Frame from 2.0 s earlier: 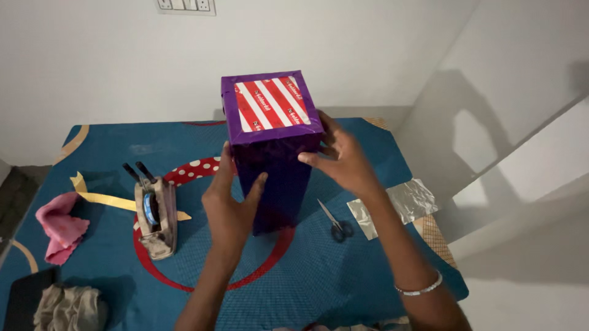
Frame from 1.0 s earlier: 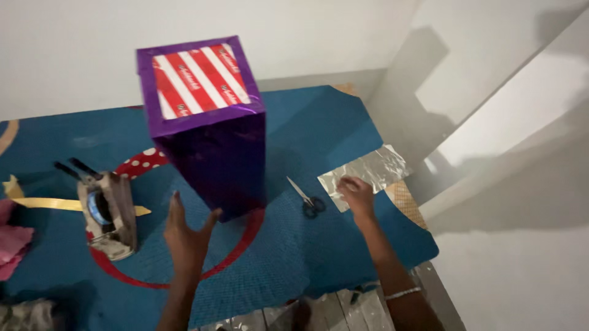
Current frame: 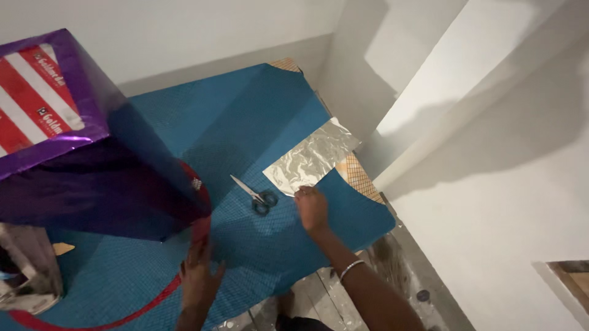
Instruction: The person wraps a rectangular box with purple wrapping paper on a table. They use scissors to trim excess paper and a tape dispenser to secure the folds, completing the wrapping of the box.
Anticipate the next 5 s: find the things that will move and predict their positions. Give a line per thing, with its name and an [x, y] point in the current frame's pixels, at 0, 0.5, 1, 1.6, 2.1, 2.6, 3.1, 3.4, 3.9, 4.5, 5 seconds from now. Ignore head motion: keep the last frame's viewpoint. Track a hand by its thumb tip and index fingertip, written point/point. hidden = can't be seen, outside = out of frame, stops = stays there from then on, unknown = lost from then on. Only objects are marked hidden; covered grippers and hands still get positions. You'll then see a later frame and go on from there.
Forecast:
purple foil wrapping sheet with silver back: [311, 159] [312, 158] [260, 162] [248, 195] [114, 199] [86, 186] [96, 156] [100, 159] [89, 163] [71, 163] [64, 158]
left hand: [222, 264]/[207, 239] [227, 266]/[216, 242] [261, 205]/[201, 157] [229, 215]/[230, 184] outside outside outside [3, 117]/outside [2, 123]/outside outside outside/[10, 107]
right hand: [295, 198]/[296, 195] [295, 192]/[298, 188] [286, 164]/[288, 158] [263, 131]/[258, 131] [71, 14]/outside [65, 49]/[50, 36] [69, 61]/[58, 44] [72, 70]/[68, 47] [75, 106]/[77, 60] [99, 202]/[69, 122] [108, 194]/[79, 120]

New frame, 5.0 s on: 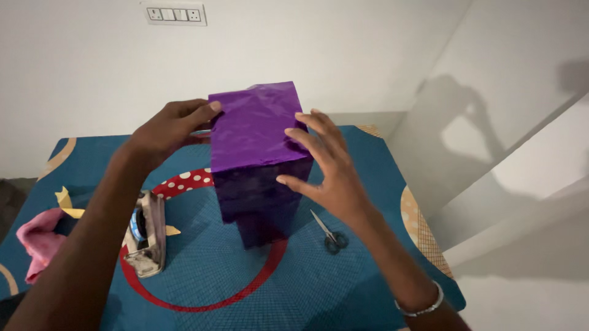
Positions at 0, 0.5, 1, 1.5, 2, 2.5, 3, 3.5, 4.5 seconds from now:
purple foil wrapping sheet with silver back: [260, 154] [256, 152] [265, 151] [263, 154] [268, 161] [267, 166] [263, 156] [261, 153] [261, 148]
left hand: [216, 105]/[223, 119] [209, 101]/[224, 115] [242, 118]/[203, 65] [252, 143]/[229, 83] [246, 134]/[224, 88] [249, 140]/[230, 98] [246, 202]/[240, 90] [239, 199]/[218, 88] [234, 203]/[200, 97]
right hand: [277, 184]/[286, 133] [278, 166]/[274, 127] [288, 159]/[285, 115] [285, 154]/[281, 111] [285, 148]/[282, 109] [296, 190]/[266, 120] [288, 186]/[260, 122] [293, 192]/[268, 107] [297, 182]/[295, 82]

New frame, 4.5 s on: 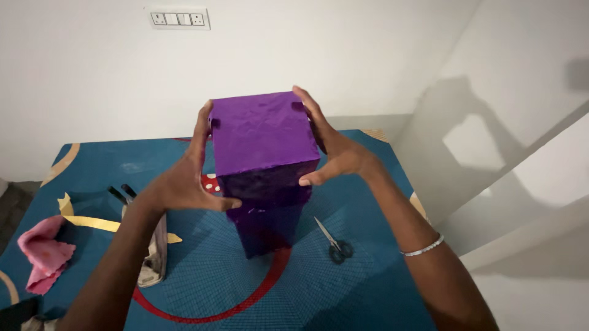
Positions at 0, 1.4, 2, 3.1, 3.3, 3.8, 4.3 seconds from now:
purple foil wrapping sheet with silver back: [265, 155] [264, 152] [265, 149] [278, 156] [279, 168] [270, 175] [272, 170]
left hand: [237, 211]/[204, 103] [238, 212]/[185, 111] [245, 180]/[189, 79] [245, 124]/[221, 73] [243, 116]/[230, 81] [238, 117]/[223, 92] [240, 116]/[231, 97]
right hand: [302, 190]/[301, 88] [309, 199]/[310, 97] [298, 170]/[286, 118] [309, 193]/[305, 157] [307, 185]/[307, 146] [297, 174]/[302, 140] [298, 174]/[303, 142]

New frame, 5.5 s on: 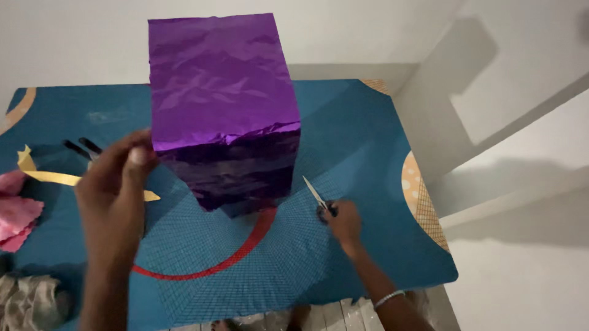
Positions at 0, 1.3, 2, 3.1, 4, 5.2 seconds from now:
purple foil wrapping sheet with silver back: [225, 124] [225, 124] [225, 124] [225, 124] [251, 117] [250, 121]
black-handled scissors: [321, 202] [357, 194] [320, 251] [391, 160] [372, 135] [351, 135]
left hand: [145, 151]/[148, 135] [338, 239]/[321, 213] [336, 262]/[329, 246] [294, 199]/[283, 187] [285, 164]/[282, 108] [279, 163]/[281, 112]
right hand: [325, 209]/[333, 207] [347, 216]/[353, 220] [339, 264]/[350, 243] [409, 181]/[424, 161] [392, 158]/[405, 136] [379, 152]/[394, 135]

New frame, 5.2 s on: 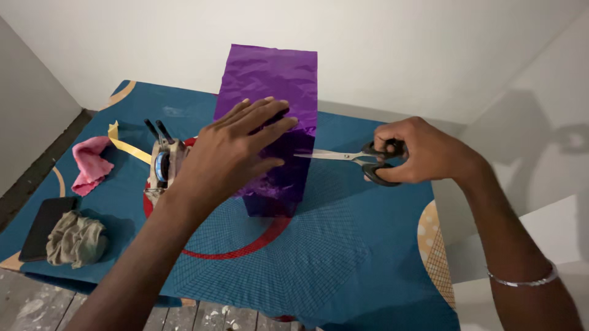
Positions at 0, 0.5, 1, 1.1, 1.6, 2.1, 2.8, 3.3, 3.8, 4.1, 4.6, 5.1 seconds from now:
purple foil wrapping sheet with silver back: [269, 127] [269, 127] [265, 126] [267, 125] [265, 124] [261, 120] [252, 127] [231, 181] [212, 214] [198, 240] [222, 276] [232, 279]
black-handled scissors: [352, 157] [351, 156] [350, 159] [350, 162] [369, 164] [327, 137] [325, 148] [273, 204] [270, 239] [269, 247] [260, 267] [262, 271]
left hand: [282, 165]/[291, 122] [284, 165]/[292, 122] [283, 159]/[289, 126] [283, 154]/[289, 131] [274, 140]/[279, 133] [271, 137]/[272, 122] [227, 141]/[204, 104] [197, 214]/[159, 160] [173, 276]/[143, 229] [193, 295]/[175, 260] [184, 287]/[177, 263] [193, 290]/[184, 277]
right hand: [375, 178]/[392, 165] [375, 178]/[390, 165] [375, 180]/[387, 166] [374, 182]/[386, 167] [384, 188]/[395, 173] [317, 158]/[334, 140] [310, 157]/[335, 148] [261, 209]/[279, 192] [261, 239]/[265, 223] [263, 250]/[262, 230] [260, 260]/[261, 246] [280, 273]/[276, 262]

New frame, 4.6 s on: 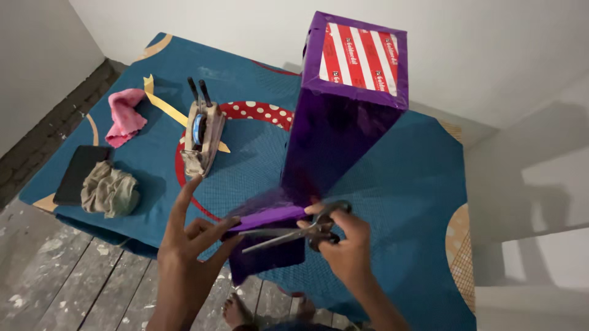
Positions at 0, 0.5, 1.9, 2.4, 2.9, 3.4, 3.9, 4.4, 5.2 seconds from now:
purple foil wrapping sheet with silver back: [268, 234] [273, 239] [273, 234] [261, 238] [247, 226] [251, 218] stops
black-handled scissors: [305, 232] [300, 237] [319, 192] [314, 203] [315, 267] [316, 291] [316, 292] [307, 255] [301, 252]
left hand: [235, 238]/[232, 214] [240, 242]/[234, 229] [248, 221]/[257, 216] [241, 213]/[249, 215] [251, 200]/[250, 199] [261, 195]/[264, 180] [266, 237]/[261, 216] [274, 239]/[277, 219] [274, 237]/[277, 215]
right hand: [304, 225]/[309, 211] [316, 241]/[316, 230] [302, 208]/[308, 201] [304, 216]/[309, 210] [309, 281]/[327, 288] [317, 308]/[325, 303] [322, 303]/[329, 296] [309, 274]/[327, 263] [299, 269]/[318, 264]

